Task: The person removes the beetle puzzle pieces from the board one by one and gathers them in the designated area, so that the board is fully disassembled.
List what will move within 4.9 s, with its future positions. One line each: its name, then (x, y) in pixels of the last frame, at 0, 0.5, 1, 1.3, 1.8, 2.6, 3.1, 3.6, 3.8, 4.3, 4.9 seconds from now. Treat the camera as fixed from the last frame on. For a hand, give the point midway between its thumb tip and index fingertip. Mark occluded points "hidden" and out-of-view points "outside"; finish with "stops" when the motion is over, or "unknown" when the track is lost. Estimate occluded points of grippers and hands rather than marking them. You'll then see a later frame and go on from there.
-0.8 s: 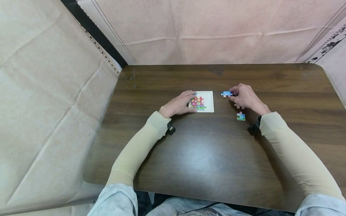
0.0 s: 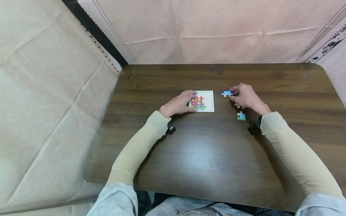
red and yellow center puzzle piece: (202, 101) (202, 101) (202, 101) (202, 101) (202, 101) (202, 101) (201, 101) (202, 101) (203, 100) (211, 98) (220, 101)
right hand: (229, 94) (229, 94) (221, 94) (213, 97) (203, 100) (202, 101) (201, 101) (202, 101) (203, 100) (211, 100) (220, 102)

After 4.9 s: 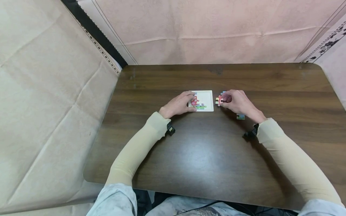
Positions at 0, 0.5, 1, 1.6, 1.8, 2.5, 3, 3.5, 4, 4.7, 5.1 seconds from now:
red and yellow center puzzle piece: (220, 101) (224, 102) (226, 103) (227, 103) (227, 103) (228, 103) (227, 103) hidden hidden (228, 101) (228, 101)
right hand: (220, 102) (224, 104) (226, 105) (227, 105) (227, 105) (227, 105) (226, 104) (218, 103) (206, 105) (201, 107) (201, 107)

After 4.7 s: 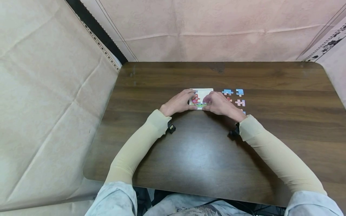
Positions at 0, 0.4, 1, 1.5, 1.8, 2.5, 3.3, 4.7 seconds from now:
green grass edge puzzle piece: (201, 106) (201, 105) (201, 105) (202, 105) (207, 105) (221, 105) (228, 110) (228, 112)
right hand: (202, 106) (202, 106) (201, 105) (203, 105) (207, 106) (221, 107) (229, 110) (229, 112)

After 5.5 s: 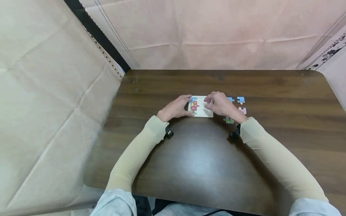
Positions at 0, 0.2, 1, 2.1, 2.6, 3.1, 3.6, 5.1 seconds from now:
blue and orange corner puzzle piece: (194, 100) (194, 100) (193, 99) (197, 99) (205, 98) (212, 98) (217, 99) (218, 99)
right hand: (203, 104) (197, 103) (194, 101) (198, 99) (205, 98) (213, 98) (218, 98) (217, 99)

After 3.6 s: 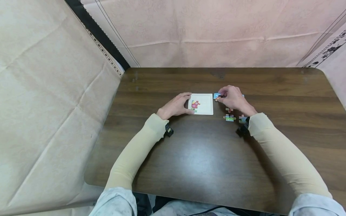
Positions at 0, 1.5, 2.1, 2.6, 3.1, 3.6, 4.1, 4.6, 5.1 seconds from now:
red spotted edge puzzle piece: (195, 104) (195, 104) (195, 104) (195, 104) (194, 103) (194, 103) (195, 102) (201, 102) (207, 102)
right hand: (218, 96) (217, 97) (205, 99) (195, 104) (195, 104) (194, 103) (195, 104) (200, 103) (208, 102)

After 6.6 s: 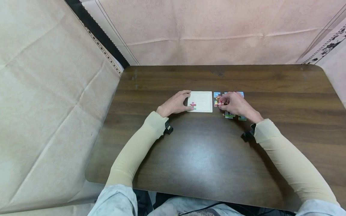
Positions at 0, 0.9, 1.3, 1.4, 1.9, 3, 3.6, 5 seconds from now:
pink and green corner puzzle piece: (193, 106) (193, 106) (193, 106) (193, 106) (193, 106) (193, 106) (193, 106) (212, 108)
right hand: (219, 106) (218, 105) (211, 104) (207, 105) (195, 107) (193, 108) (193, 107) (213, 109)

